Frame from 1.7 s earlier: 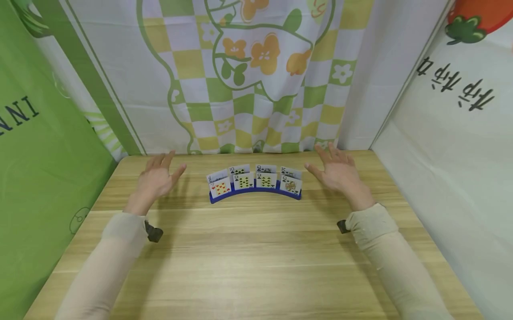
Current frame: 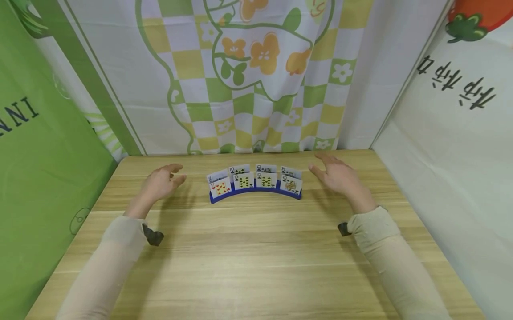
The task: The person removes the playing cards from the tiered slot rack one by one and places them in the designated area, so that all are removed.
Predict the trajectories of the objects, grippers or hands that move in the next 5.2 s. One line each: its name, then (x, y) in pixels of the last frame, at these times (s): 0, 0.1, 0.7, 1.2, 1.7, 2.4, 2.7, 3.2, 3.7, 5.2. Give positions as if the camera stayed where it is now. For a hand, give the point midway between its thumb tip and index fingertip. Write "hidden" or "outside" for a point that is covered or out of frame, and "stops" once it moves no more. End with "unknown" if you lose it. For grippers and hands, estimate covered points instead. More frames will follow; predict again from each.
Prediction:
left hand: (189, 170) (190, 171) (192, 174) (195, 178) (198, 182) (202, 187) (204, 190) (207, 192) (209, 194) (215, 198)
right hand: (315, 158) (315, 159) (314, 162) (314, 165) (312, 167) (312, 174) (311, 178) (310, 180) (308, 182) (306, 183)

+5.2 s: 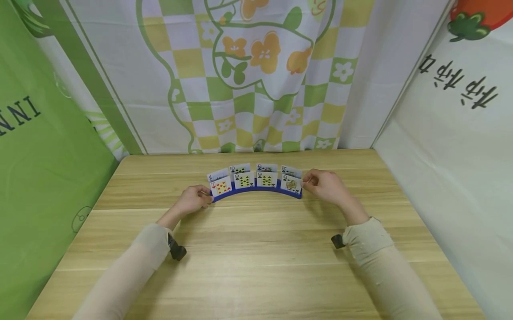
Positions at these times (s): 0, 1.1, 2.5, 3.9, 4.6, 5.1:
queen of clubs playing card: (292, 185) (292, 185) (305, 182) (319, 181) stops
right hand: (306, 183) (305, 181) (316, 174) (329, 170) stops

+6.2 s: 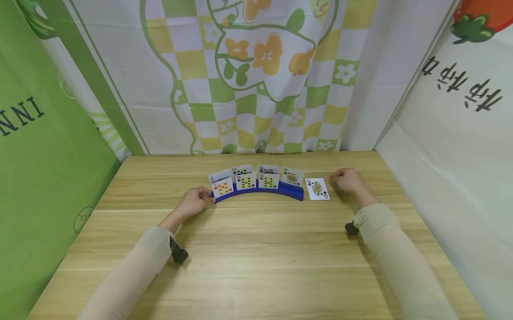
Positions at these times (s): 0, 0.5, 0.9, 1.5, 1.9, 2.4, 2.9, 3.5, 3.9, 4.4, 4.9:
right hand: (334, 176) (335, 176) (331, 174) (325, 170) (322, 169) (320, 169) (318, 170) (314, 172) (311, 173) (307, 175) (305, 175)

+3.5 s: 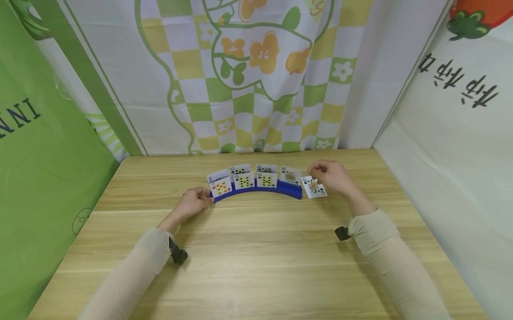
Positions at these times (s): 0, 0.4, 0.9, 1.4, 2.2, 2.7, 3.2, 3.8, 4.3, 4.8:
king of clubs playing card: (290, 177) (290, 177) (290, 177) (291, 177) (292, 175) (294, 173) (297, 173) (304, 174) (309, 173) (314, 173)
right hand: (312, 170) (309, 172) (305, 173) (303, 174) (305, 168) (307, 166) (309, 165) (314, 163) (318, 162) (323, 162)

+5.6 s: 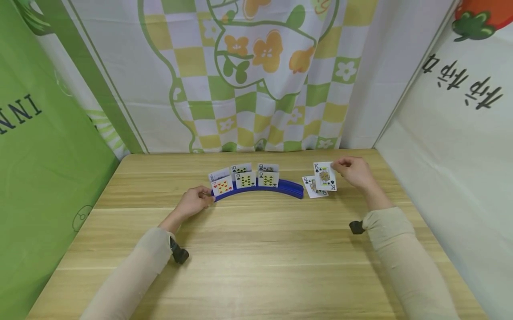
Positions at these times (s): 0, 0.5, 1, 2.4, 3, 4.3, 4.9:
king of clubs playing card: (325, 176) (330, 180) (336, 182) (339, 185) stops
right hand: (335, 164) (341, 167) (346, 170) (354, 175) (352, 172) (330, 167) (322, 167)

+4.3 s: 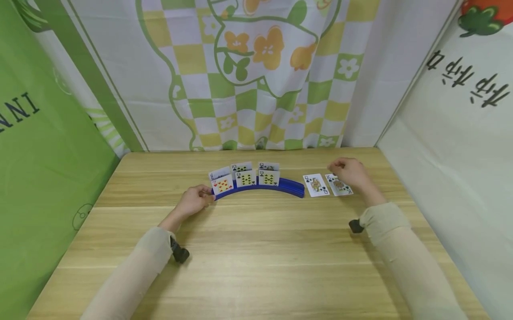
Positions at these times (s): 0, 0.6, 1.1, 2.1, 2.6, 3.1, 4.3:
right hand: (332, 166) (324, 166) (319, 168) (308, 170) (303, 170) (298, 172) (288, 174)

